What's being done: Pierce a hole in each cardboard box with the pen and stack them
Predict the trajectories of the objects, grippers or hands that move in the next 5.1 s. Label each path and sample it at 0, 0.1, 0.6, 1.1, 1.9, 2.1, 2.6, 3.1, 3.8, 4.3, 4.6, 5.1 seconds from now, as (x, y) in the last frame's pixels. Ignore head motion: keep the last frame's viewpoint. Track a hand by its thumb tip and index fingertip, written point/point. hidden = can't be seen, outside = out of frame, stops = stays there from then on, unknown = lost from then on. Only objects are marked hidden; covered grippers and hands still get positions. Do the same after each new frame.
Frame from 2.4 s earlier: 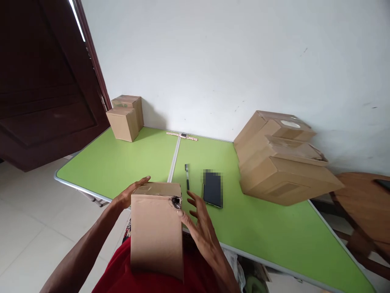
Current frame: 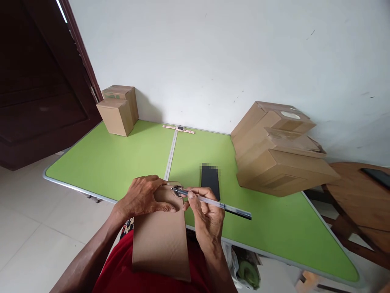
black and clear pen: (213, 203) (213, 203) (214, 201) (187, 167) (183, 173) stops
black smartphone: (210, 181) (210, 181) (210, 181) (210, 181) (210, 180) (208, 180) (220, 206) (190, 211) (187, 212) (214, 191) stops
left hand: (173, 210)/(169, 188) (174, 209)/(168, 188) (175, 207)/(166, 190) (173, 206)/(168, 186) (169, 202)/(166, 184) (169, 201)/(166, 185) (170, 202)/(166, 186) (165, 196)/(161, 190) (169, 198)/(161, 191) (169, 200)/(165, 185) (170, 200)/(165, 183) (134, 177)/(134, 164)
right hand: (190, 192)/(188, 195) (189, 191)/(187, 194) (189, 193)/(188, 199) (182, 171)/(184, 176) (198, 190)/(215, 187) (201, 185)/(211, 187) (222, 209)/(210, 201) (206, 204)/(174, 200) (203, 209)/(174, 206) (224, 189)/(210, 188) (220, 189)/(216, 191) (216, 194)/(216, 198)

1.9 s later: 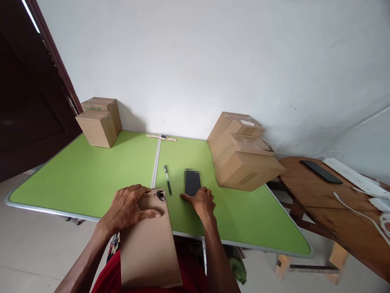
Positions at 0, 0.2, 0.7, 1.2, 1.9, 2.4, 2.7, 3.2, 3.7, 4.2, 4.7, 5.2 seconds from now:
plain cardboard box with a punctured corner: (149, 240) (148, 240) (150, 241) (144, 246) (145, 245) (150, 241) (150, 240) (148, 240) (147, 240) (101, 182) (85, 160) (90, 140)
black smartphone: (193, 184) (190, 185) (200, 207) (173, 216) (171, 218) (196, 194) (195, 194) (195, 195) (196, 191) stops
left hand: (156, 211)/(153, 193) (156, 210)/(152, 194) (157, 211)/(152, 195) (152, 206)/(148, 200) (155, 206)/(148, 201) (156, 208)/(151, 194) (157, 208)/(151, 192) (120, 190)/(119, 176) (128, 248)/(122, 223) (69, 202)/(83, 181) (91, 176)/(81, 171) (87, 153)/(78, 153)
right hand: (183, 195)/(198, 190) (185, 190)/(194, 191) (203, 210)/(193, 204) (188, 207)/(160, 207) (186, 212)/(160, 214) (204, 191)/(193, 192) (202, 191)/(199, 194) (199, 196)/(199, 200) (171, 223)/(166, 207) (131, 176)/(121, 185) (104, 173)/(109, 165) (102, 166)/(108, 157)

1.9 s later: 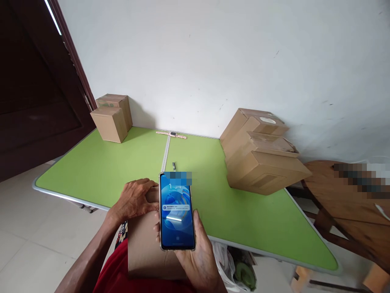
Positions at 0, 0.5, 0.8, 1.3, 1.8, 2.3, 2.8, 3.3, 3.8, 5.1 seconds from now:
plain cardboard box with a punctured corner: (151, 236) (156, 233) (156, 232) (154, 232) (153, 232) (112, 173) (98, 153) (103, 135) (100, 133) (100, 133)
cardboard box with a white label and printed text: (267, 173) (267, 173) (267, 173) (267, 173) (267, 173) (267, 173) (267, 173) (267, 173) (267, 173) (237, 204)
black smartphone: (177, 211) (204, 192) stops
left hand: (162, 201)/(155, 195) (163, 203)/(159, 189) (164, 203)/(159, 187) (129, 182)/(128, 170) (135, 237)/(130, 213) (83, 189)/(96, 172) (103, 168)/(94, 163) (100, 147)/(92, 146) (160, 181)/(153, 167) (225, 167)/(229, 164)
right hand: (193, 208)/(167, 208) (213, 190)/(202, 190) (211, 190)/(208, 193) (208, 195)/(208, 200) (177, 219)/(173, 203) (139, 169)/(130, 178) (114, 166)/(120, 159) (113, 160)/(119, 151) (247, 179)/(249, 179) (271, 192)/(249, 186)

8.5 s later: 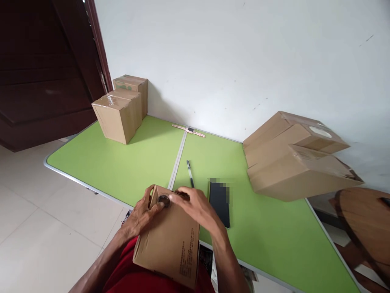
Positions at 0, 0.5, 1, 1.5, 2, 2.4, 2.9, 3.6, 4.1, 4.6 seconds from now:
cardboard box with a white label and printed text: (169, 236) (169, 234) (166, 235) (167, 235) (167, 234) (168, 233) (169, 232) (169, 232) (166, 236) (177, 230)
black and clear pen: (190, 174) (196, 172) (188, 202) (187, 200) (195, 170) (197, 171) (197, 175) stops
black smartphone: (219, 203) (219, 203) (219, 203) (219, 203) (219, 203) (219, 203) (219, 203) (219, 219) (209, 234) (160, 230)
left hand: (161, 200)/(156, 185) (162, 206)/(155, 185) (161, 212)/(154, 185) (161, 210)/(156, 184) (161, 210)/(156, 183) (160, 208)/(156, 184) (160, 206)/(155, 184) (159, 206)/(155, 184) (161, 207)/(156, 184) (158, 216)/(158, 189)
right hand: (172, 193)/(177, 200) (192, 172)/(195, 180) (171, 197)/(168, 197) (171, 199)/(170, 205) (188, 167)/(183, 175) (190, 175)/(194, 178) (203, 181)/(214, 184) (218, 216)/(222, 220) (224, 223)/(195, 211) (177, 215)/(149, 219)

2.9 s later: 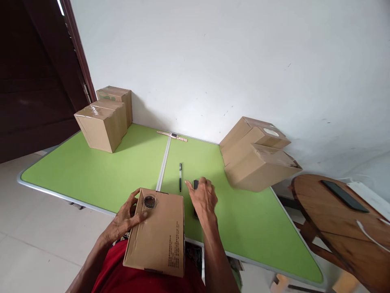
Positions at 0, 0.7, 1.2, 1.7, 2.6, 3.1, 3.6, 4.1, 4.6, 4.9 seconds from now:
cardboard box with a white label and printed text: (156, 232) (156, 232) (153, 235) (163, 227) (155, 234) (155, 233) (155, 234) (139, 240) (92, 169) (84, 148)
black smartphone: (198, 199) (201, 214) (188, 226) (146, 230) (194, 207) (199, 193) (198, 195) (200, 192) stops
left hand: (147, 210)/(142, 190) (146, 210)/(142, 189) (148, 210)/(143, 189) (145, 218)/(146, 194) (147, 211)/(143, 189) (146, 210)/(143, 190) (145, 208)/(142, 189) (110, 213)/(131, 207) (115, 176)/(75, 173) (106, 158)/(78, 158)
right hand: (187, 182)/(197, 184) (201, 212)/(205, 216) (202, 215)/(178, 209) (162, 215)/(137, 224) (210, 199)/(186, 197) (204, 184)/(201, 189) (203, 191)/(203, 195) (161, 223)/(169, 198) (107, 151)/(98, 163) (115, 149)/(110, 156)

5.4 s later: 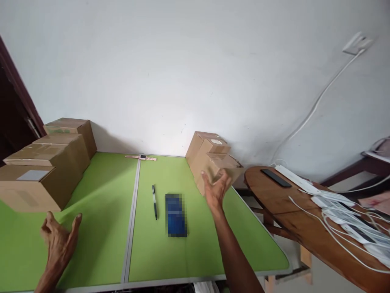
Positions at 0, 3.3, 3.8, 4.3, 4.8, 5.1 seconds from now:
crumpled cardboard box with glossy tape: (220, 172) (115, 240) outside outside outside outside
left hand: (85, 212)/(58, 208) (62, 228)/(103, 219) outside outside/(143, 274) outside outside
right hand: (203, 172)/(219, 170) (156, 228)/(154, 200) unknown

